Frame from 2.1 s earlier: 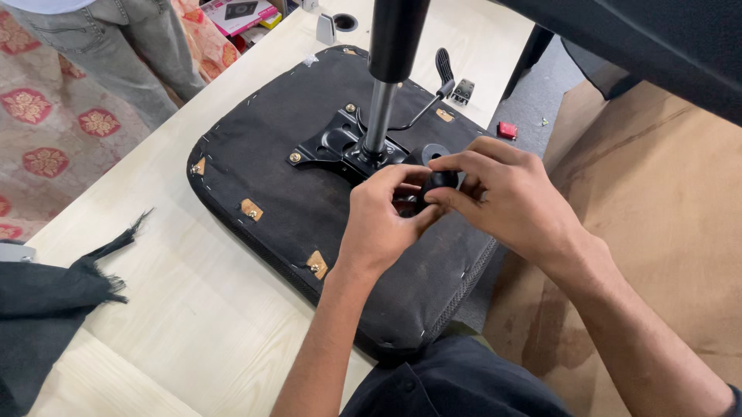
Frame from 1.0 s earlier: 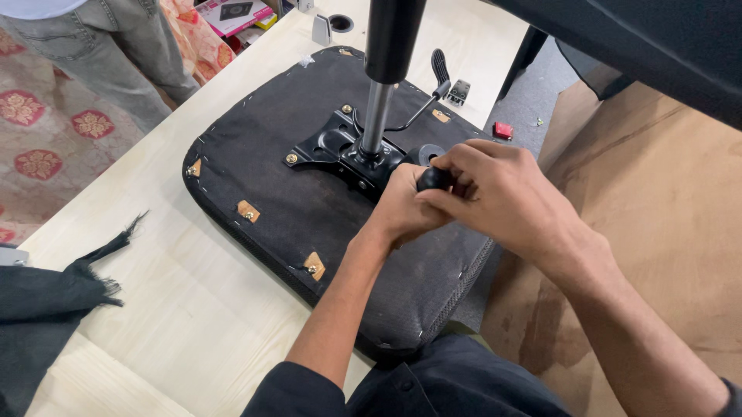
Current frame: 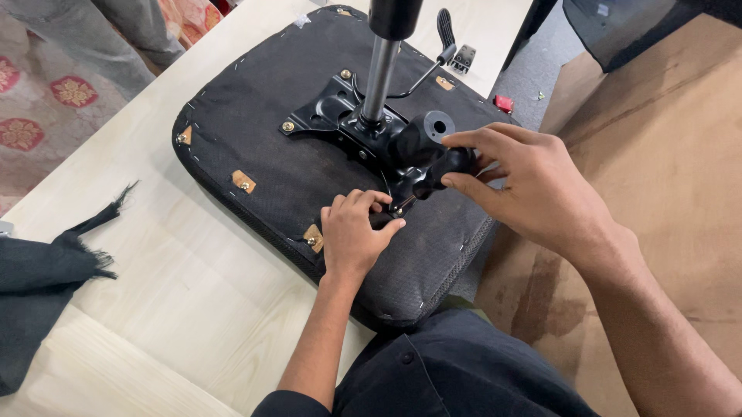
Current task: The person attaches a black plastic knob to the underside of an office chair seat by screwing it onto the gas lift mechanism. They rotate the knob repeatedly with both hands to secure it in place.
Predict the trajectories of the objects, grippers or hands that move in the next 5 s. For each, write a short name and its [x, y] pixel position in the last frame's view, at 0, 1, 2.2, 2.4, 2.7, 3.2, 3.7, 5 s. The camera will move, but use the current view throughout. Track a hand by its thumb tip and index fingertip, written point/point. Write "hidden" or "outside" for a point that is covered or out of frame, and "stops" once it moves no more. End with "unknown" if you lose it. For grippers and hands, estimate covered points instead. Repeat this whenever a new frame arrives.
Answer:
black-handled screwdriver: [438, 174] [432, 170] [439, 166] [440, 171] [437, 181] [436, 175] [444, 159] [450, 162]
left hand: [402, 223]/[387, 204] [399, 211]/[394, 207] [470, 190]/[450, 171] [463, 179]/[453, 184] [464, 184]/[458, 191] [464, 182]/[456, 190] [474, 164]/[459, 162] [478, 171]/[465, 170]
right hand: [447, 184]/[446, 143] [430, 176]/[443, 137] [437, 179]/[437, 147] [432, 189]/[444, 150] [457, 184]/[427, 160] [438, 192]/[429, 154] [438, 180]/[448, 134] [440, 178]/[454, 144]

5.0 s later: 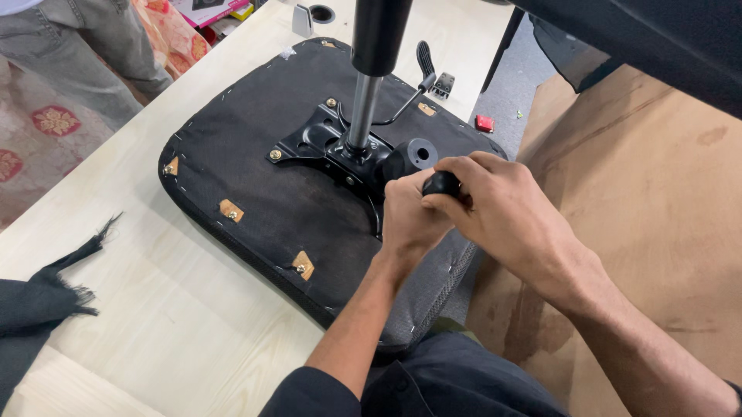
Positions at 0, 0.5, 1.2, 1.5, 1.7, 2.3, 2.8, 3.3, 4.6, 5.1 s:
black-handled screwdriver: [439, 185] [426, 192] [438, 179] [438, 180] [435, 183] [430, 185] [435, 179] [429, 183] [413, 199] [437, 209]
black office chair: [334, 185] [334, 185] [334, 185] [334, 185] [334, 185] [334, 185] [334, 185] [334, 185] [404, 200] [414, 185]
left hand: [467, 194]/[454, 193] [451, 206]/[442, 212] [455, 189]/[450, 175] [462, 194]/[448, 198] [458, 202]/[436, 210] [451, 186]/[445, 175] [452, 204]/[432, 210] [459, 211]/[455, 202] [432, 205]/[419, 213] [413, 216]/[404, 217]
right hand: [430, 202]/[443, 169] [428, 205]/[419, 174] [428, 195]/[437, 161] [426, 198]/[436, 161] [424, 203]/[433, 166] [428, 200]/[429, 165] [425, 199]/[439, 160] [427, 198]/[422, 168] [426, 225]/[411, 183] [493, 243]/[471, 193]

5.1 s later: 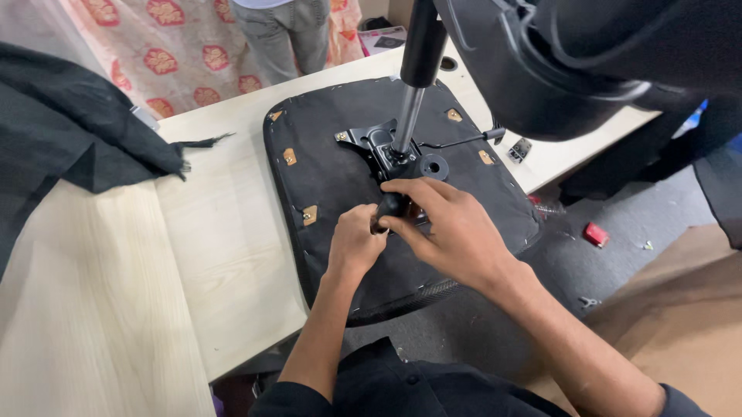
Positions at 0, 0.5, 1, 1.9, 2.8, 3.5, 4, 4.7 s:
black-handled screwdriver: [390, 208] [503, 198] [528, 165] [488, 151] [499, 144] stops
black office chair: [388, 189] [390, 204] [394, 195] [416, 169] [431, 169] stops
left hand: [387, 220]/[382, 219] [450, 239]/[443, 231] [458, 215]/[446, 200] [473, 196]/[466, 191] [505, 166]/[478, 152] [517, 156]/[497, 137] [507, 159]/[497, 150] [509, 160]/[497, 140]
right hand: [386, 226]/[387, 183] [514, 196]/[524, 163] [539, 165]/[544, 139] [516, 146]/[496, 116] [504, 149]/[500, 118] [505, 147]/[500, 122] [511, 146]/[492, 127] [505, 147]/[488, 130]

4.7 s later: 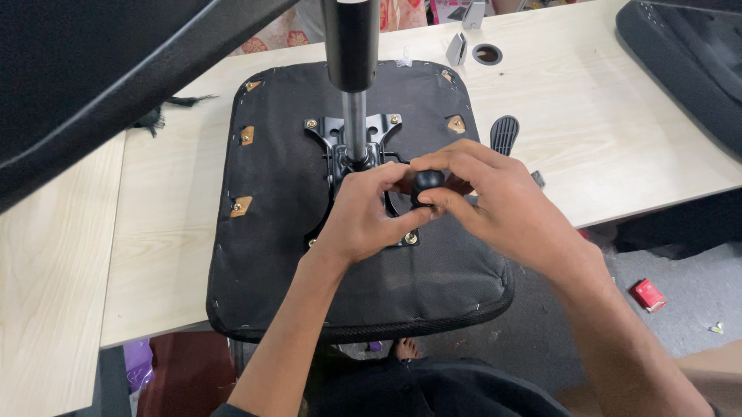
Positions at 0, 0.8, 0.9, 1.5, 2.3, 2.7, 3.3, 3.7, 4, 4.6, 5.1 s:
black-handled screwdriver: [427, 185] [428, 188] [429, 184] [434, 185] [435, 187] [439, 181] [425, 188] [433, 185] [434, 183] [431, 185] [444, 188]
left hand: [436, 215]/[433, 184] [432, 219]/[429, 190] [435, 220]/[431, 195] [457, 215]/[444, 215] [463, 194]/[455, 199] [462, 196]/[449, 188] [456, 207]/[450, 212] [463, 209]/[467, 190] [463, 210]/[470, 190] [455, 216]/[463, 194] [463, 222]/[467, 206]
right hand: [426, 198]/[417, 169] [420, 213]/[419, 177] [414, 207]/[421, 166] [428, 207]/[425, 164] [435, 204]/[422, 169] [428, 196]/[436, 157] [436, 211]/[416, 165] [428, 207]/[418, 170] [425, 204]/[422, 167] [423, 205]/[420, 167] [437, 204]/[439, 169]

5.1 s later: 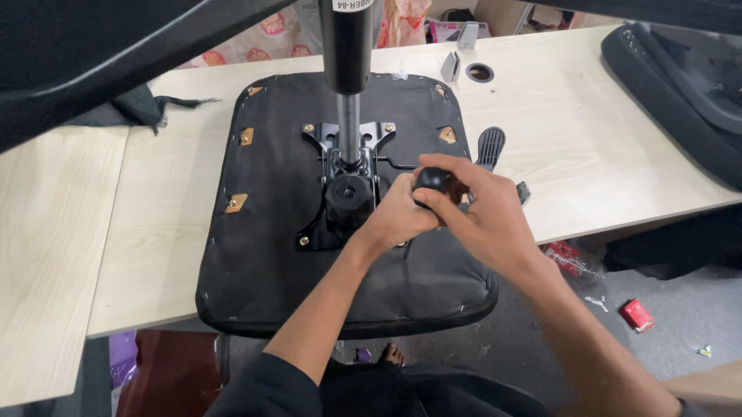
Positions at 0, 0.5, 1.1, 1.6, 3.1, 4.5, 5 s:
black-handled screwdriver: [431, 183] [467, 172] [426, 176] [417, 185] [369, 135] [350, 117] [382, 173]
black office chair: [347, 197] [347, 197] [351, 196] [341, 189] [332, 186] [348, 183] [328, 186]
left hand: [448, 218]/[454, 204] [403, 202]/[386, 180] [377, 205]/[325, 207] [349, 193]/[306, 181] [372, 186]/[370, 195] [291, 152]/[272, 134] [341, 233]/[336, 226]
right hand: [422, 196]/[426, 163] [449, 178]/[457, 159] [415, 186]/[420, 165] [408, 199]/[409, 173] [320, 129]/[323, 119] [321, 112]/[352, 98] [351, 129]/[361, 143]

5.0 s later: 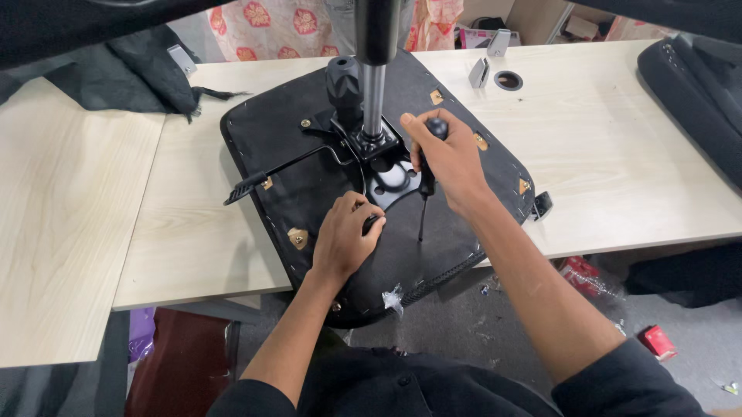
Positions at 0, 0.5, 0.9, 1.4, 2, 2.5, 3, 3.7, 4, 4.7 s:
black-handled screwdriver: [430, 162] [434, 178] [400, 171] [390, 169] [368, 167] [366, 165] [371, 163] [374, 169] [379, 166] [374, 162]
right hand: [406, 120]/[412, 134] [446, 130]/[451, 146] [402, 142]/[405, 139] [382, 140]/[383, 140] [374, 143]/[349, 143] [354, 163]/[358, 145] [369, 152]/[356, 131] [368, 163]/[359, 140] [362, 157]/[378, 138] [363, 152]/[361, 124]

